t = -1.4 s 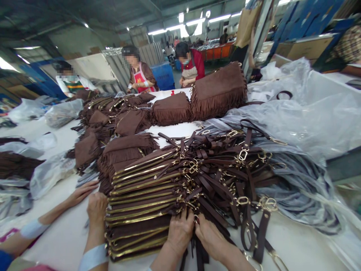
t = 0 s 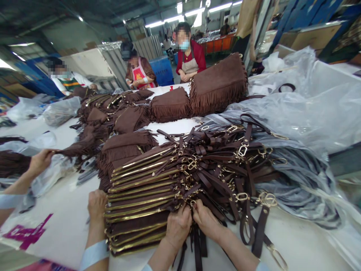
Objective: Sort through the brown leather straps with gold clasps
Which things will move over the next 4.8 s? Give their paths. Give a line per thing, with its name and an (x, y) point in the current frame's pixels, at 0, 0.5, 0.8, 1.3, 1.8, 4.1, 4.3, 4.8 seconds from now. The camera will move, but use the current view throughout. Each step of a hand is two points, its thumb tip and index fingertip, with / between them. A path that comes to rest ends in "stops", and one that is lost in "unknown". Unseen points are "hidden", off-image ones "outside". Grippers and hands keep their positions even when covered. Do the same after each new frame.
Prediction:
brown leather strap with gold clasps: (195, 230) (197, 231) (197, 231) (197, 235) (196, 231) (200, 238) (201, 235) (197, 229)
left hand: (187, 210)/(191, 209) (188, 211)/(190, 211) (188, 213)/(191, 209) (186, 211)/(190, 210) (186, 211)/(191, 209) (188, 213)/(186, 201) (185, 210)/(185, 201) (180, 211)/(185, 201)
right hand: (195, 209)/(193, 210) (194, 215)/(191, 214) (196, 216)/(194, 216) (196, 213)/(194, 214) (196, 210)/(192, 210) (206, 215)/(200, 213) (203, 217)/(198, 214) (195, 209)/(188, 205)

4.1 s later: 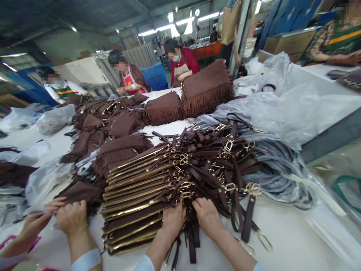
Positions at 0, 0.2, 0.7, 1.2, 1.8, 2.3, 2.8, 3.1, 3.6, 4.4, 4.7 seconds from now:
brown leather strap with gold clasps: (191, 226) (192, 223) (189, 218) (191, 217) (191, 228) stops
brown leather strap with gold clasps: (249, 213) (249, 213) (249, 213) (249, 213) (248, 216) (239, 226) (204, 231) (205, 226) (200, 224) (196, 220) (195, 218)
left hand: (182, 208)/(180, 197) (180, 205)/(180, 197) (174, 207)/(180, 197) (179, 206)/(182, 202) (176, 210)/(186, 206) (178, 210)/(185, 205) (182, 210)/(185, 204) (182, 211)/(186, 205) unknown
right hand: (199, 208)/(193, 207) (196, 210)/(191, 208) (189, 203)/(182, 200) (190, 207)/(184, 204) (251, 194)/(258, 198) (227, 210)/(228, 214) (194, 209)/(190, 219) (194, 213)/(188, 213) (191, 216)/(189, 214) (192, 207)/(190, 207) (191, 203)/(189, 203)

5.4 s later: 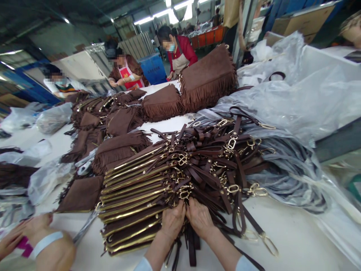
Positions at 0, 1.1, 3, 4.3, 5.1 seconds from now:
brown leather strap with gold clasps: (195, 217) (209, 225) (211, 231) hidden hidden
brown leather strap with gold clasps: (258, 190) (258, 190) hidden (211, 218) (198, 210)
left hand: (180, 208)/(183, 205) (184, 228)/(188, 216) (184, 213)/(186, 206) (187, 215)/(188, 207) (186, 214)/(188, 210)
right hand: (190, 206)/(188, 204) (186, 197)/(184, 195) unknown

